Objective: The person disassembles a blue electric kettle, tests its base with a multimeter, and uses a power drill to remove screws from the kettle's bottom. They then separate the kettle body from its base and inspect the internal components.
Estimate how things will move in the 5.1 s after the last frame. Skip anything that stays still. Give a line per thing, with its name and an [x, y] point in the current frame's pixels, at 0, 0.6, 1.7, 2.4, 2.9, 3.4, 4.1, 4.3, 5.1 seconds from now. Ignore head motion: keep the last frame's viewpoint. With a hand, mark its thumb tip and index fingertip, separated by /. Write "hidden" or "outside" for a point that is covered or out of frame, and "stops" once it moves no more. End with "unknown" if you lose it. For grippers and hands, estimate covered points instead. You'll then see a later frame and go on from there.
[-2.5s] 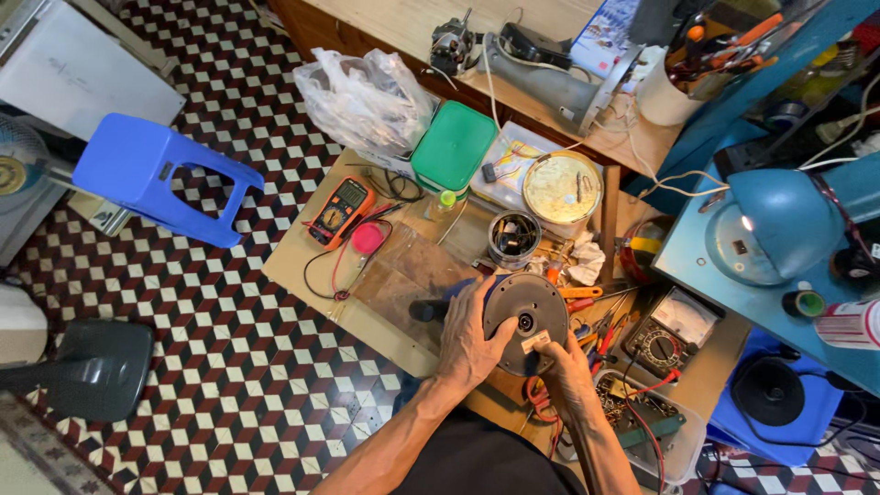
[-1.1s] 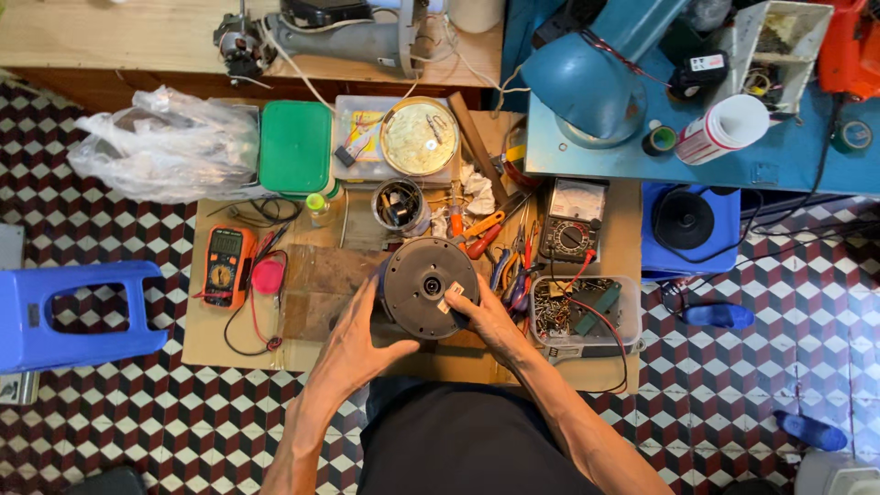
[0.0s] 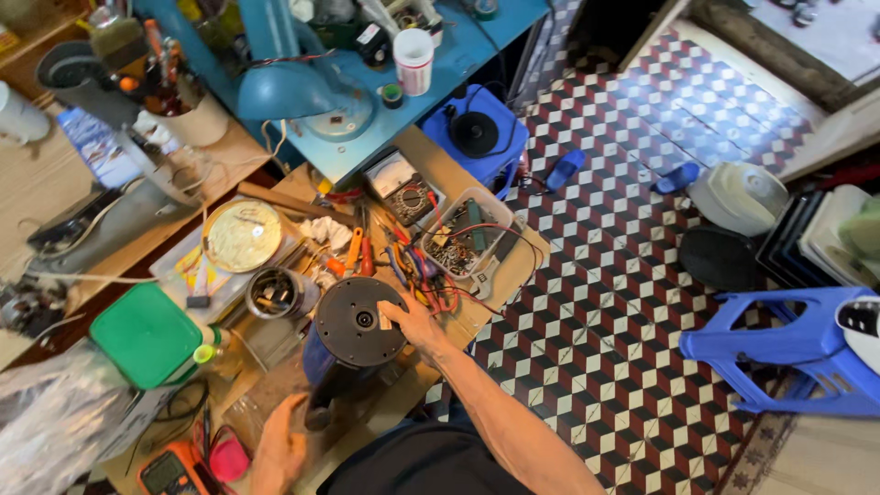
blue electric kettle: [338, 352] [354, 363] [331, 377] [290, 370] stops
left hand: [303, 422]/[296, 391] [342, 358]/[326, 356] [343, 355]/[327, 335] [400, 353]/[397, 345] [440, 404]/[436, 413] [483, 312]/[468, 288] [568, 289]/[564, 295] [563, 268]/[568, 285] [482, 151]/[475, 163]
right hand: [384, 304]/[382, 299] [412, 320]/[408, 318] [498, 419]/[488, 416] [559, 427]/[545, 420] [543, 346]/[529, 348] [573, 269]/[561, 276] [659, 196]/[658, 218] [645, 181]/[639, 211] [524, 38]/[518, 53]

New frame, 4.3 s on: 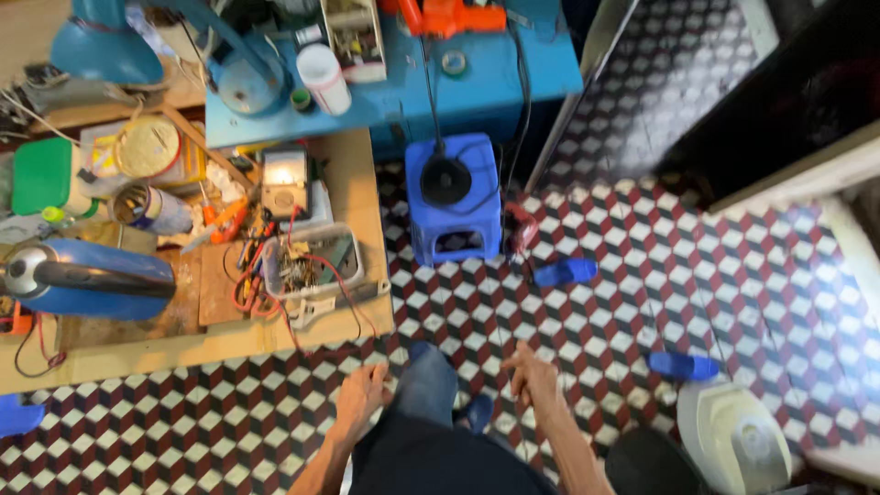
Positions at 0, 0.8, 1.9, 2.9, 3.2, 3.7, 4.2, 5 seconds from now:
yellow and black cordless drill: hidden outside outside outside outside [410, 40] [342, 190] [237, 215]
left hand: [384, 364]/[386, 382] [390, 209]/[390, 216] [448, 82]/[430, 63] [438, 189]/[439, 180] [443, 139]/[439, 128] [337, 79]/[352, 79] [270, 230]/[289, 212] [174, 250]/[225, 233]
right hand: [521, 344]/[504, 369] [494, 127]/[490, 137] outside outside outside [439, 88]/[430, 81] [345, 225]/[339, 217] [285, 249]/[277, 243]

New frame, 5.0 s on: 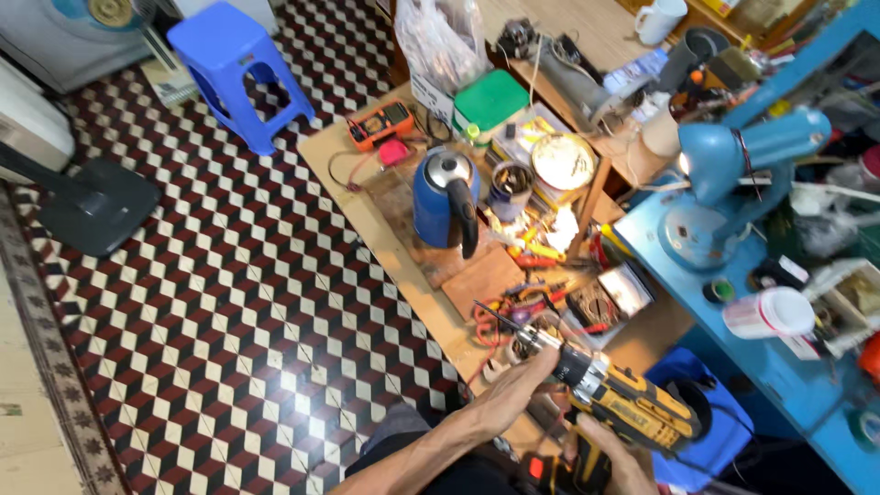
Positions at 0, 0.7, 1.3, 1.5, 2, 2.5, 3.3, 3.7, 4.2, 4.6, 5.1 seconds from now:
blue electric kettle: [445, 197] [440, 212] [460, 225] [464, 237] [451, 229] [462, 224] [451, 218] stops
round black kettle bottom cover: hidden hidden hidden [489, 275] [476, 248] [479, 249] [460, 243] stops
yellow and black cordless drill: [622, 406] [588, 428] [503, 369] [493, 372] [489, 387] [475, 379] [494, 335] [494, 305] [493, 307] [494, 315] [491, 331]
left hand: [542, 349]/[563, 353] [480, 305]/[492, 305] [436, 223]/[453, 215] [428, 223]/[442, 213] [415, 203]/[435, 188] [476, 233]/[484, 211] [453, 219]/[463, 205] stops
right hand: [584, 423]/[575, 396] [544, 402]/[565, 393] [473, 344]/[483, 348] [466, 346]/[473, 352] [454, 372]/[462, 380] [442, 361]/[449, 364] [459, 334]/[477, 328] [451, 305]/[482, 292] [453, 312]/[479, 296] [454, 312]/[482, 301] [452, 319]/[468, 321]

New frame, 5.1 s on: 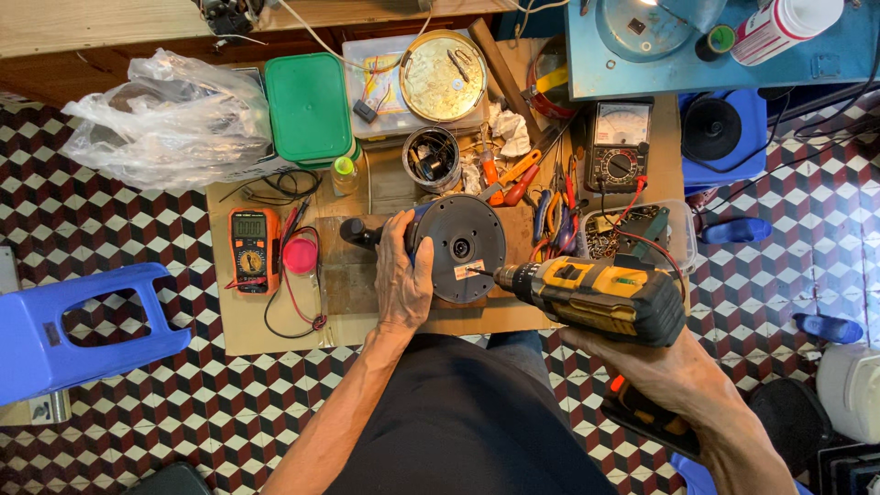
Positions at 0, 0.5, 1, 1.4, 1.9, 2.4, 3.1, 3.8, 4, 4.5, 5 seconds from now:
blue electric kettle: [432, 247] [413, 237] [412, 237] [412, 239] [412, 244] [412, 248] [410, 242] [408, 243] [427, 261] stops
yellow and black cordless drill: [605, 300] [609, 300] [627, 308] [613, 284] [598, 250] [595, 241] [598, 257] [622, 308] [624, 313] [590, 298] [578, 299]
left hand: [428, 242]/[409, 214] [463, 272]/[472, 251] [474, 267]/[467, 260] [477, 270]/[466, 265] [474, 277]/[466, 271] [472, 250]/[466, 240] [475, 243]/[471, 241] [471, 225]/[465, 227] [452, 200]/[445, 201] [438, 193]/[430, 190] [434, 193]/[428, 193]
right hand: [573, 336]/[568, 307] [570, 334]/[574, 319] [584, 338]/[587, 332] [578, 315]/[580, 316] [570, 287]/[574, 264] [555, 278]/[560, 265] [561, 290]/[564, 248] [583, 340]/[584, 326] [587, 343]/[592, 341] [551, 334]/[550, 324] [540, 338]/[539, 306]

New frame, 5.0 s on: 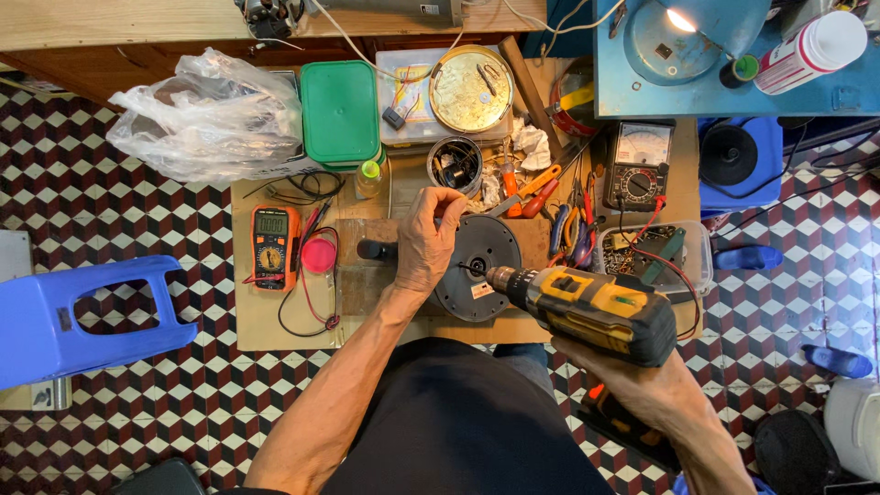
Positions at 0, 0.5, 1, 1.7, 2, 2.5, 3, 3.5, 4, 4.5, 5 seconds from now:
yellow and black cordless drill: [600, 313] [584, 288] [589, 293] [590, 300] [588, 305] [606, 322] [655, 326] [553, 247] [550, 227] stops
left hand: [461, 201]/[455, 201] [461, 208]/[454, 207] [459, 208]/[454, 209] [458, 211]/[453, 212] [458, 209]/[453, 208] [457, 209]/[452, 209] [452, 207]/[448, 207] [450, 206]/[446, 206] [453, 195]/[447, 195] [457, 190]/[451, 189] [455, 188]/[447, 184]
right hand: [561, 349]/[559, 318] [553, 336]/[545, 283] [553, 340]/[549, 294] [548, 341]/[552, 303] [545, 345]/[551, 306] [561, 357]/[573, 335] [629, 321]/[627, 308] [560, 269]/[566, 267] [459, 259]/[471, 251] [463, 259]/[470, 252] [468, 247]/[474, 238]

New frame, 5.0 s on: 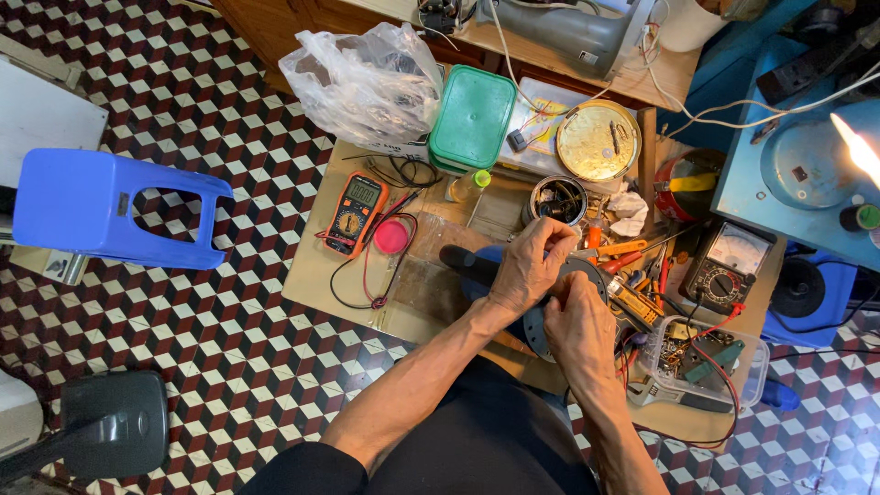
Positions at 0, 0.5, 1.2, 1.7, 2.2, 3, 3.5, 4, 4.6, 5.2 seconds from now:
blue electric kettle: [516, 289] [516, 289] [530, 293] [517, 293] [517, 301] [512, 295] [515, 284] [516, 293] [526, 295] [541, 323]
round black kettle bottom cover: [562, 300] [562, 300] [565, 304] [563, 308] [560, 323] [559, 320] [565, 303] [561, 317] [571, 326] [602, 323]
small pink plastic cap: [392, 237] [392, 237] [392, 237] [392, 235] [392, 241] [467, 131] stops
left hand: [572, 240]/[564, 234] [573, 249]/[566, 242] [518, 224]/[515, 224] [387, 231]/[389, 235] [385, 245]/[379, 256] [462, 136]/[445, 138] [543, 349]/[556, 268] [541, 331]/[551, 290] [553, 364]/[549, 273] [520, 308]/[536, 281]
right hand: [556, 297]/[565, 291] [554, 309]/[564, 297] [556, 301]/[561, 290] [554, 306]/[559, 297] [551, 323]/[556, 313] [547, 319]/[552, 306] [550, 309]/[559, 298] [625, 316]/[632, 307] [622, 344]/[619, 331] [642, 357]/[633, 341]

